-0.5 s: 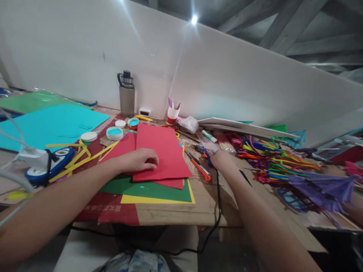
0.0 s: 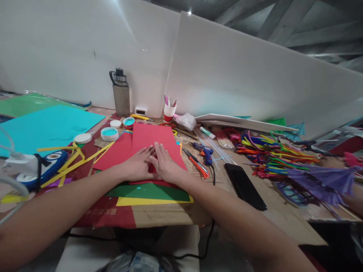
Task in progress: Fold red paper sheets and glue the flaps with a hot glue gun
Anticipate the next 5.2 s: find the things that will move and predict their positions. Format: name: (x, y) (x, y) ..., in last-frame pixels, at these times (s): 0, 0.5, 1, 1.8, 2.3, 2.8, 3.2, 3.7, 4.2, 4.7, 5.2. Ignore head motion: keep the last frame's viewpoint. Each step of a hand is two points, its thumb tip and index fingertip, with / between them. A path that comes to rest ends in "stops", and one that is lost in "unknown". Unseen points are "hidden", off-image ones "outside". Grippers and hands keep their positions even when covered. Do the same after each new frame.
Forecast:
folded red paper sheets: (156, 144) (154, 147) (150, 149) (153, 150) (154, 150) stops
left hand: (160, 178)/(161, 152) (155, 181)/(153, 152) (144, 182)/(144, 152) (157, 178)/(157, 152) (156, 180)/(158, 153) (155, 180)/(157, 154) (153, 166)/(156, 152) (152, 166)/(156, 160) (147, 166)/(151, 160) (149, 164)/(150, 161) (143, 177)/(154, 168)
right hand: (150, 158)/(155, 145) (150, 163)/(157, 149) (153, 164)/(159, 149) (155, 164)/(159, 150) (162, 161)/(167, 148) (159, 166)/(162, 152) (165, 177)/(161, 155) (165, 175)/(160, 167) (169, 159)/(170, 163) (167, 174)/(166, 151) (167, 174)/(164, 167)

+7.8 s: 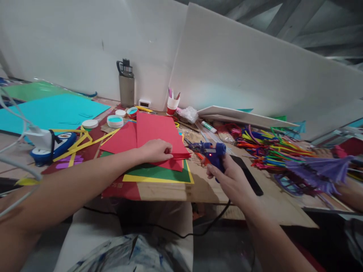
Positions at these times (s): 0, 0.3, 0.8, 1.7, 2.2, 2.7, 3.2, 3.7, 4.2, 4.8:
blue hot glue gun: (212, 152) (206, 158) (207, 158) (208, 158) (195, 157) (188, 157) (183, 157) (181, 157) (176, 157) (161, 156)
left hand: (172, 156)/(168, 155) (171, 156)/(168, 156) (172, 156)/(168, 156) (172, 157)/(168, 157) (166, 156)/(167, 157) (164, 156)/(164, 157) (154, 156)/(154, 158) (152, 155)/(151, 157) (150, 156)/(149, 157) (150, 156)/(149, 157)
right hand: (207, 163)/(208, 156) (204, 167)/(202, 160) (205, 167)/(204, 160) (206, 167)/(205, 159) (194, 168)/(190, 154) (188, 168)/(183, 157) (183, 167)/(178, 159) (182, 168)/(178, 157) (176, 168)/(173, 158) (165, 168)/(164, 163)

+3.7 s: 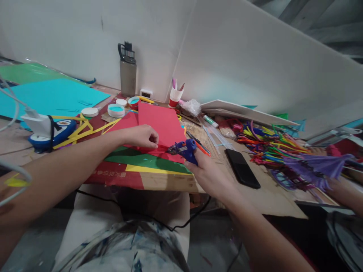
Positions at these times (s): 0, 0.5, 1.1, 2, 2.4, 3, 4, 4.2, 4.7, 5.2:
blue hot glue gun: (185, 149) (181, 149) (167, 147) (161, 146) (174, 148) (165, 148) (160, 146) (161, 148) (185, 146) (215, 129)
right hand: (185, 160)/(181, 149) (180, 160)/(176, 150) (168, 159)/(167, 154) (163, 159)/(163, 155) (175, 159)/(173, 155) (166, 160)/(166, 157) (161, 159)/(161, 154) (162, 160)/(162, 155) (185, 156)/(185, 151) (210, 131)/(212, 131)

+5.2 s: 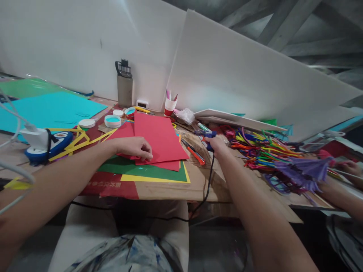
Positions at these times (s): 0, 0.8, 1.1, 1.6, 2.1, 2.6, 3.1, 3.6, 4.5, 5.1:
left hand: (151, 159)/(147, 162) (163, 161)/(159, 143) unknown
right hand: (204, 138)/(206, 139) (157, 146)/(161, 136) (161, 147)/(166, 137) (150, 145)/(154, 134) (155, 151)/(158, 138) unknown

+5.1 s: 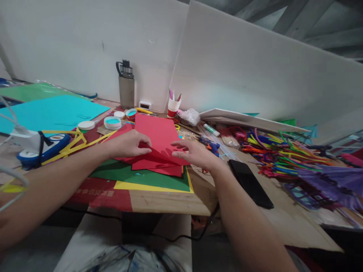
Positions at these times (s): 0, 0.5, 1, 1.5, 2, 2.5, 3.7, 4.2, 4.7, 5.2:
folded red paper sheets: (159, 139) (158, 139) (162, 137) (162, 133) (157, 137) (158, 135) (161, 123) (154, 115) (150, 108) (168, 146)
flat red paper sheet: (123, 131) (123, 131) (123, 131) (123, 131) (123, 131) (123, 131) (123, 131) (133, 157) (148, 164) (157, 185)
left hand: (150, 151)/(150, 152) (152, 146)/(148, 146) (147, 146)/(148, 135) (146, 137)/(150, 135) (139, 143)/(146, 136) (141, 130)/(138, 121) (146, 123)/(149, 119) (141, 119)/(141, 112) (135, 114)/(137, 108) (144, 134)/(151, 126)
right hand: (173, 153)/(170, 146) (178, 157)/(173, 157) (183, 144)/(180, 144) (186, 136)/(184, 133) (182, 153)/(176, 154) (177, 157)/(174, 154) (186, 131)/(181, 128) (177, 154)/(165, 149) (177, 162)/(175, 169) (221, 119)/(188, 123)

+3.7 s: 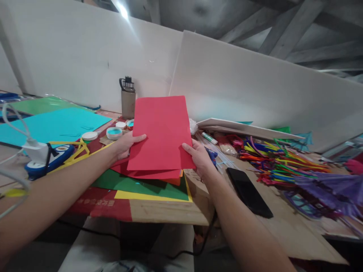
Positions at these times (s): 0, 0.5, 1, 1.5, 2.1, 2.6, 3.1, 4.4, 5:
folded red paper sheets: (161, 134) (154, 126) (151, 120) (167, 156) (178, 138) (176, 129) (162, 156) (160, 157) (158, 161)
flat red paper sheet: (145, 174) (135, 167) (149, 173) (157, 193) stops
left hand: (147, 134)/(150, 130) (142, 131)/(142, 124) (137, 126)/(138, 120) (145, 145)/(152, 137) (143, 133)/(144, 129) (142, 131)/(143, 129) (143, 131)/(142, 131) (157, 153)/(158, 160) (152, 172)/(150, 172)
right hand: (184, 141)/(179, 138) (176, 164)/(164, 159) (176, 171)/(174, 178) (215, 130)/(186, 134) (214, 133)/(216, 123) (195, 146)/(195, 131) (195, 156)/(183, 151) (169, 185)/(157, 171) (169, 193)/(158, 182)

